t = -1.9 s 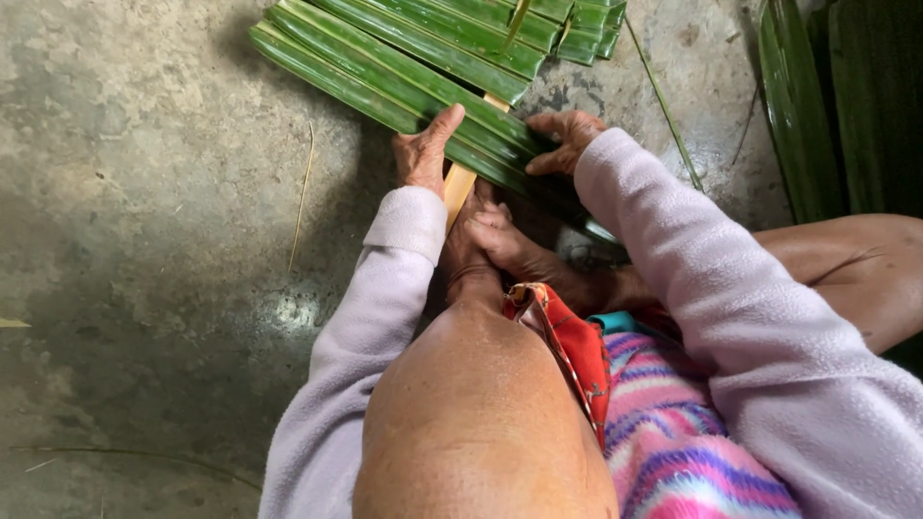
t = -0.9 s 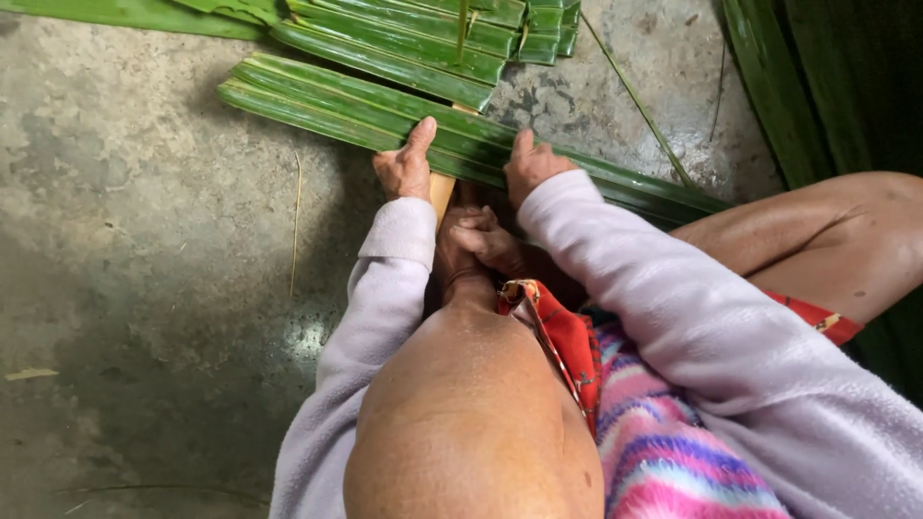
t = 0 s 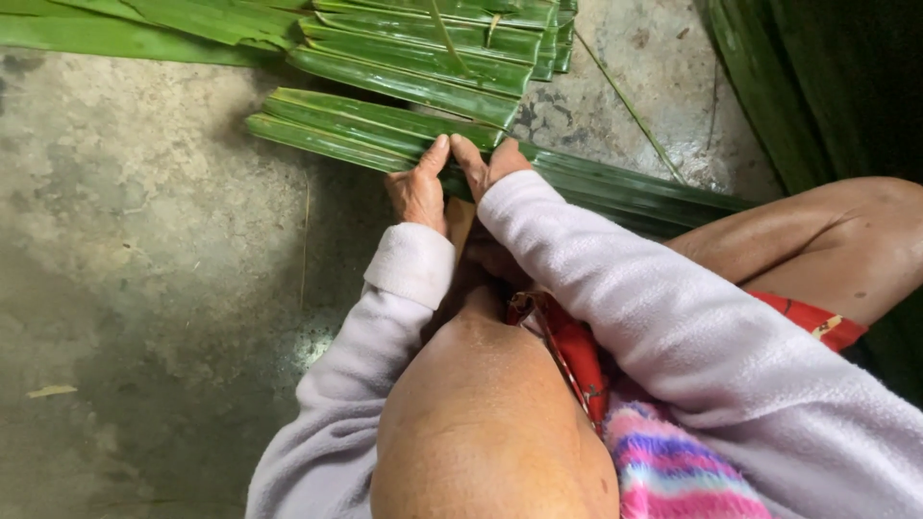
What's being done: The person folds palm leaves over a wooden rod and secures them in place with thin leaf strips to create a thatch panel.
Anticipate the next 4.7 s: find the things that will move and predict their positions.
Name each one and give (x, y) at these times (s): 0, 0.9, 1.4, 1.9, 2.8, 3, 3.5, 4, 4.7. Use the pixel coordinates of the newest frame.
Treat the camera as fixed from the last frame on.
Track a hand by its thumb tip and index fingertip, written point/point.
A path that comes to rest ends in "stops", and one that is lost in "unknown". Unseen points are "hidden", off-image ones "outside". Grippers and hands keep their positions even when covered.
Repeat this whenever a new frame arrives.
long green palm leaves: (397, 138) (391, 141) (387, 146) (394, 143) (385, 150) (392, 149) (375, 143) (397, 154) (397, 121)
left hand: (444, 156)/(430, 161) (431, 152)/(424, 170) (420, 148)/(436, 190) (411, 147)/(433, 147) (311, 139)/(326, 123) (299, 131)/(297, 127) (318, 126)/(285, 149) (338, 119)/(325, 165) (346, 99)/(331, 130)
right hand: (469, 124)/(502, 149) (461, 153)/(479, 149) (478, 145)/(497, 136) (466, 148)/(483, 141) (472, 155)/(480, 150) (475, 155)/(483, 149) (460, 153)/(469, 147) (460, 134)/(476, 137) (483, 108)/(504, 102)

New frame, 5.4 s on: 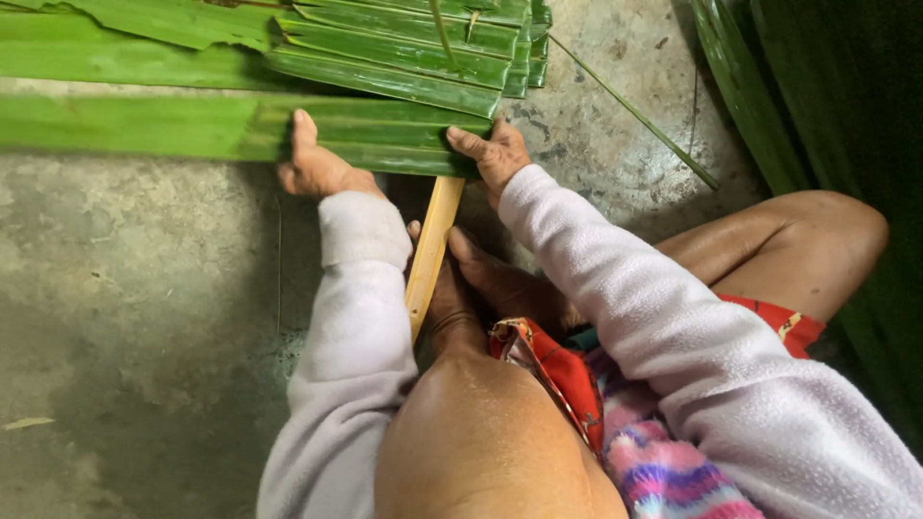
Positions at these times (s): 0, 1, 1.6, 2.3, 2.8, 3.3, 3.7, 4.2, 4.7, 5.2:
long green palm leaves: (372, 136) (364, 127) (355, 124) (349, 124) (346, 113) (352, 98) (347, 109) (358, 108) (360, 122) (360, 120)
palm thatch panel: (411, 43) (402, 59) (393, 59) (387, 62) (391, 62) (397, 54) (387, 47) (394, 46) (389, 42) (385, 40)
left hand: (306, 116)/(292, 153) (296, 93)/(284, 122) (290, 91)/(272, 128) (281, 94)/(265, 133) (272, 79)/(263, 112) (272, 69)/(259, 106) (274, 74)/(262, 113) (281, 71)/(266, 110) (286, 87)/(284, 121) (292, 89)/(278, 138)
right hand: (451, 131)/(487, 122) (475, 129)/(502, 137) (476, 134)/(482, 91) (476, 120)/(496, 131) (475, 127)/(485, 133) (482, 127)/(479, 123) (485, 135)/(475, 106) (504, 88)/(485, 108) (453, 95)/(480, 100) (442, 97)/(485, 88)

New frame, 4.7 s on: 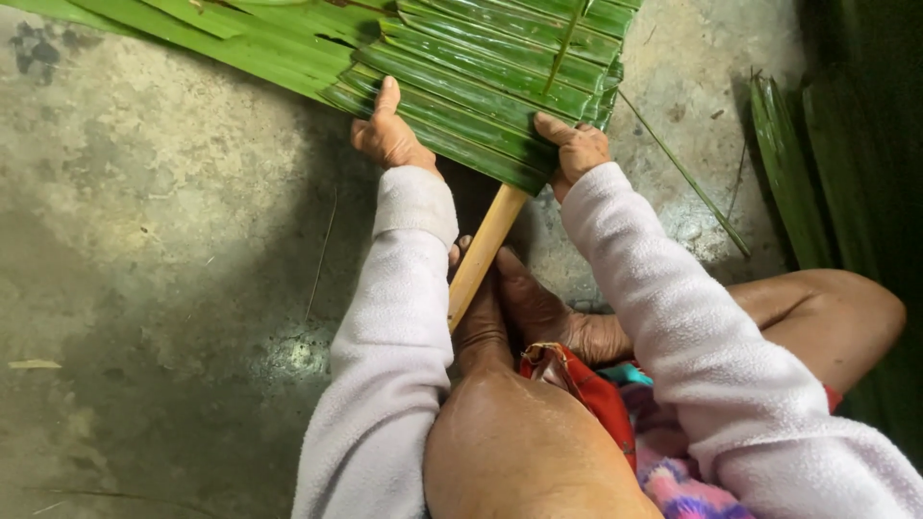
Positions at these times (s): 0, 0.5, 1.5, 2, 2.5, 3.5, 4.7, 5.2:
long green palm leaves: (444, 123) (443, 121) (431, 114) (435, 118) (439, 117) (439, 115) (430, 110) (428, 110)
palm thatch panel: (505, 55) (501, 53) (487, 59) (491, 61) (491, 65) (494, 66) (488, 64) (486, 63)
flat wooden rod: (490, 238) (488, 230) (497, 211) (496, 213) (499, 207) (504, 202) (501, 195) (499, 193)
left hand: (390, 79)/(371, 110) (395, 81)/(359, 125) (498, 113)/(484, 119) (494, 119)/(481, 127) (495, 117)/(493, 120) (495, 114)/(485, 114) stops
right hand: (536, 114)/(557, 123) (527, 114)/(559, 114) (521, 121)/(540, 119) (515, 116)/(534, 118) (518, 117)/(546, 122) (518, 122)/(558, 127) unknown

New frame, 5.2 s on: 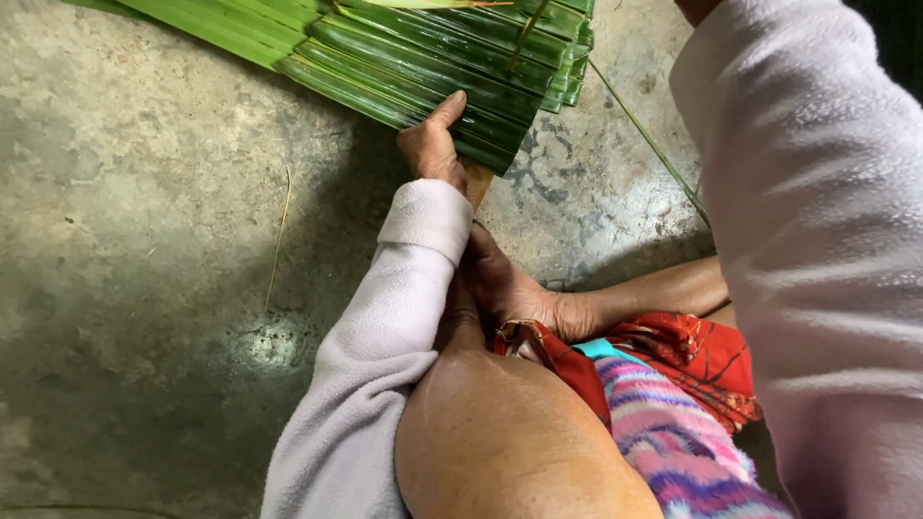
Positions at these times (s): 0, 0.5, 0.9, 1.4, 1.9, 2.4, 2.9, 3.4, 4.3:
palm thatch panel: (459, 43) (456, 45) (460, 53) (457, 53) (456, 53) (453, 58) (452, 61) stops
thin leaf stitching strip: hidden (526, 35) (534, 38) (548, 61) (546, 71) (524, 97) (536, 76) (534, 92) (478, 102)

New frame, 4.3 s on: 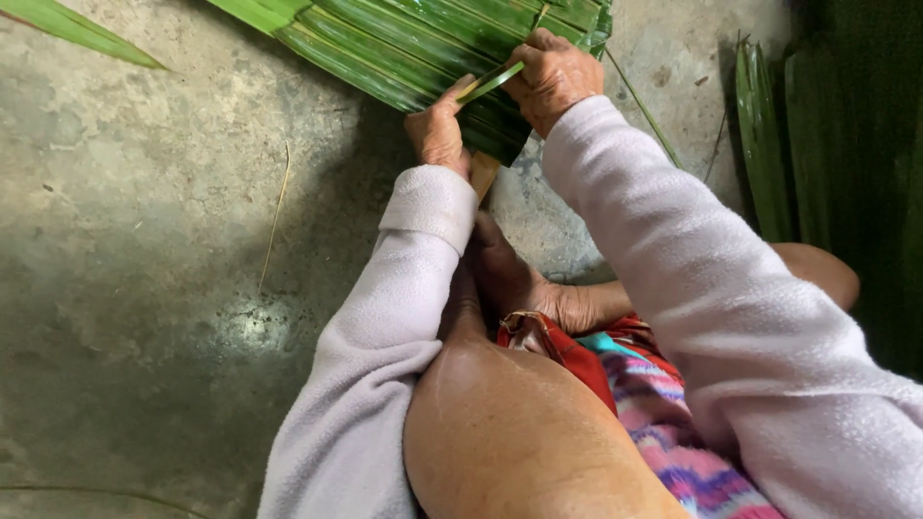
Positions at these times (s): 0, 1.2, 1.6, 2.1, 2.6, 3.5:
long green palm leaves: (392, 72) (409, 79) (413, 74) stops
palm thatch panel: (461, 32) (482, 7) (491, 2) (484, 8) (479, 15) (477, 16)
flat wooden rod: (483, 176) (493, 186) (493, 195) (495, 190) (493, 194) (490, 202)
thin leaf stitching strip: (490, 82) (508, 72) (505, 53) (522, 55) (517, 54) (513, 54)
left hand: (472, 91)/(463, 77) (481, 83)/(475, 70) (492, 62)/(477, 64) (491, 64)/(469, 70) (482, 58)/(475, 61) (480, 67)/(468, 55)
right hand: (512, 77)/(513, 67) (554, 75)/(555, 65) (514, 101)/(523, 85) (539, 168)/(536, 150) (533, 143)/(530, 121) (511, 137)/(517, 150)

